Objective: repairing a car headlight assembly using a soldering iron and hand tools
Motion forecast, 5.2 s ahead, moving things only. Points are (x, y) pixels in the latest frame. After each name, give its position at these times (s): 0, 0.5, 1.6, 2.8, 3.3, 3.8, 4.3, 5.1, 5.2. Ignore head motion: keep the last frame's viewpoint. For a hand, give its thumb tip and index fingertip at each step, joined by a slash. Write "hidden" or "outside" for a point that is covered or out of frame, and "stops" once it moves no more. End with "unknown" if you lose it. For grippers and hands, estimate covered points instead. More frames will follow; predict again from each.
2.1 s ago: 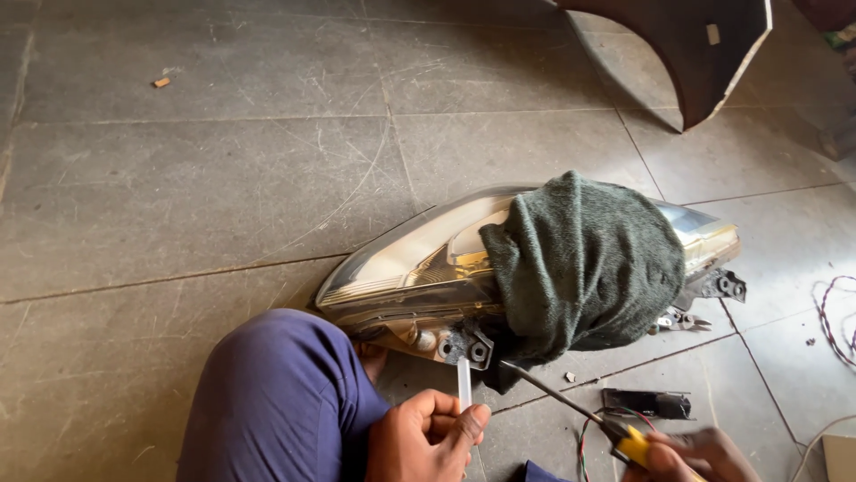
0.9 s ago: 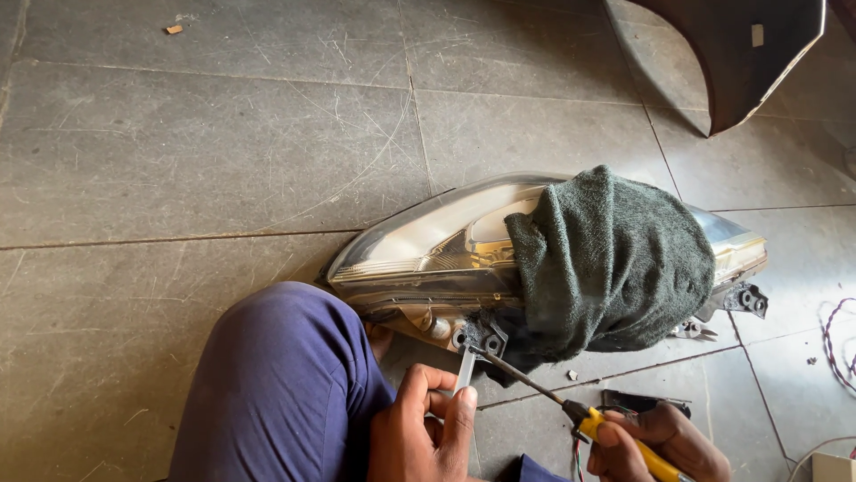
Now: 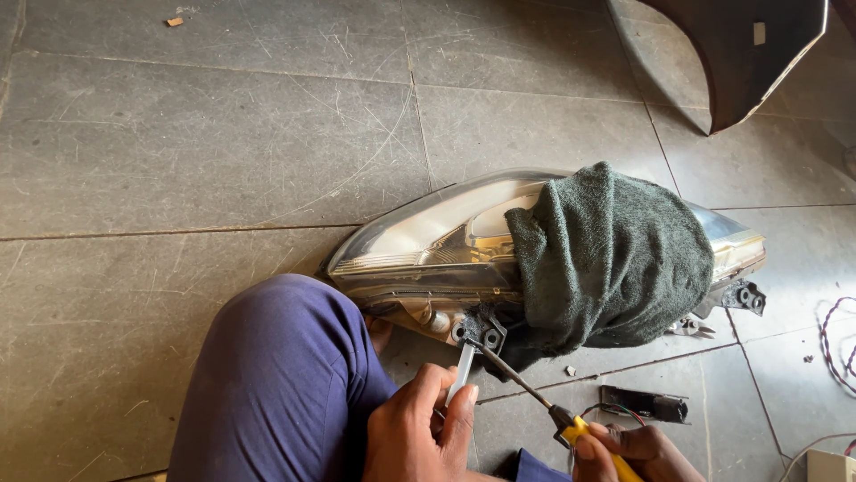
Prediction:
yellow soldering iron: (572, 428) (579, 418) (603, 412) (593, 414) (594, 412) (595, 411) (594, 410) (597, 404) (598, 402)
right hand: (600, 422)/(591, 439) (595, 421)/(607, 434) (631, 414)/(632, 427) (614, 416)/(624, 421) (615, 414)/(623, 418) (615, 415)/(627, 420) (612, 415)/(622, 417) (615, 410)/(622, 411) (617, 409)/(622, 407)

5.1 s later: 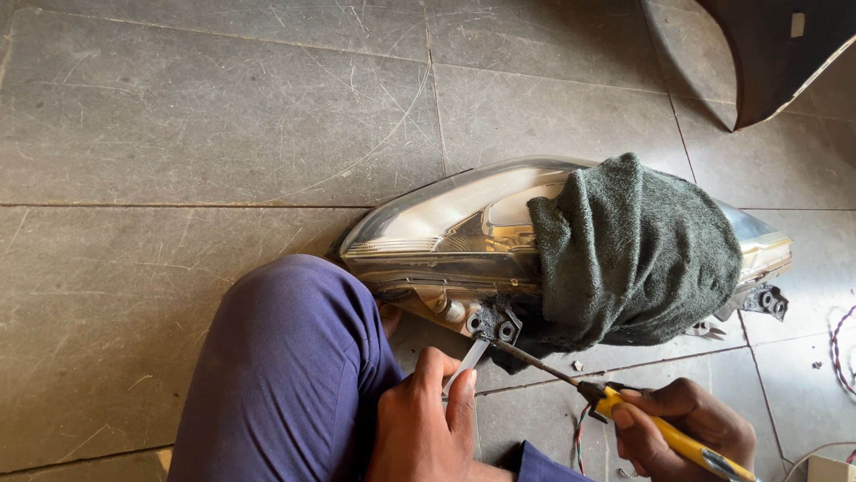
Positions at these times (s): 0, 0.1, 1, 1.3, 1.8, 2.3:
yellow soldering iron: (606, 400) (607, 399) (608, 394) (609, 393) (616, 382) (615, 361)
translucent white glue stick: (468, 363) (469, 363) (470, 366) (473, 370) (475, 395) (450, 374)
left hand: (469, 375)/(453, 380) (471, 372)/(455, 376) (474, 376)/(458, 375) (476, 380)/(456, 379) (476, 402)/(461, 402) (450, 389)/(439, 381)
right hand: (624, 407)/(630, 408) (627, 406)/(632, 405) (624, 402)/(633, 402) (624, 403)/(636, 399) (630, 389)/(640, 385) (635, 363)/(639, 357)

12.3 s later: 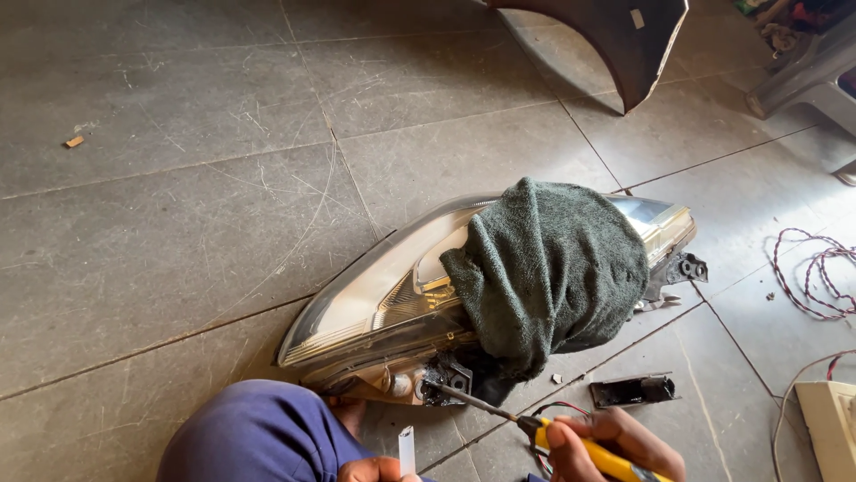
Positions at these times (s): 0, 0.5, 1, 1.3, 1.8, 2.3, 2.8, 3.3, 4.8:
yellow soldering iron: (540, 431) (550, 439) (535, 451) (578, 440) (555, 433) (539, 451) (545, 454) (538, 451) (554, 429)
translucent white glue stick: hidden hidden (401, 387) (435, 365) (437, 377) (439, 381) stops
right hand: (555, 415)/(569, 432) (567, 422)/(580, 439) (565, 431)/(574, 461) (602, 421)/(614, 442) (580, 410)/(587, 438) (563, 432)/(576, 460) (562, 442)/(576, 462) (560, 436)/(576, 462) (575, 422)/(581, 431)

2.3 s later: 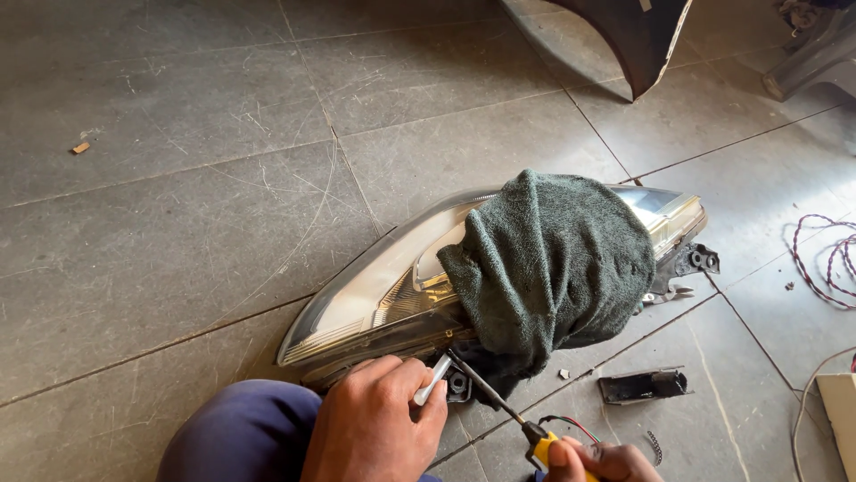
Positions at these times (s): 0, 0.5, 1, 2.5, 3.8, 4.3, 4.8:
yellow soldering iron: (544, 447) (552, 450) (544, 447) (556, 426) (571, 368) (580, 385) (563, 391)
translucent white glue stick: (432, 380) (433, 380) (431, 380) (427, 384) (398, 368) stops
left hand: (442, 387)/(424, 385) (441, 390)/(421, 389) (441, 392)/(421, 390) (434, 393)/(415, 388) (411, 372)/(386, 373) stops
right hand: (569, 428)/(582, 456) (569, 437)/(584, 458) (566, 432)/(583, 458) (578, 418)/(584, 428) (573, 348)/(585, 371) (591, 384)/(597, 387) (571, 399)/(581, 388)

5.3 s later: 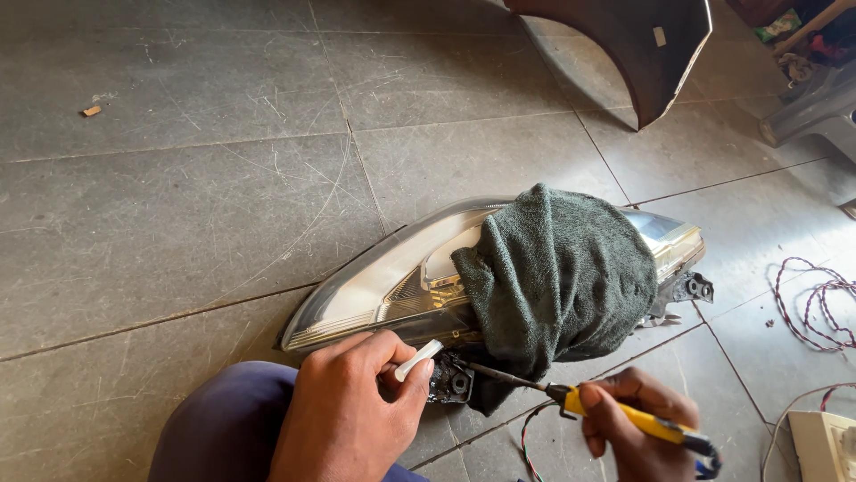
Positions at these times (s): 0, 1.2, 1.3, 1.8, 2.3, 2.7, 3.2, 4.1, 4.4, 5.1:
yellow soldering iron: (574, 399) (585, 427) (579, 430) (565, 435) (556, 441) stops
translucent white glue stick: (417, 359) (452, 372) (453, 376) stops
left hand: (428, 366)/(403, 362) (459, 384)/(450, 362) (458, 388)/(450, 370) (459, 395)/(452, 373) (459, 395)/(452, 374) (459, 395)/(452, 374) (458, 396)/(451, 372) (458, 394)/(449, 376) stops
right hand: (586, 388)/(591, 400) (602, 402)/(608, 433) (599, 406)/(604, 439) (582, 419)/(595, 448) (580, 431)/(594, 458) (578, 432)/(586, 461) (579, 435)/(590, 468) (574, 438)/(590, 463) (575, 437)/(589, 462) (569, 431)/(584, 455)

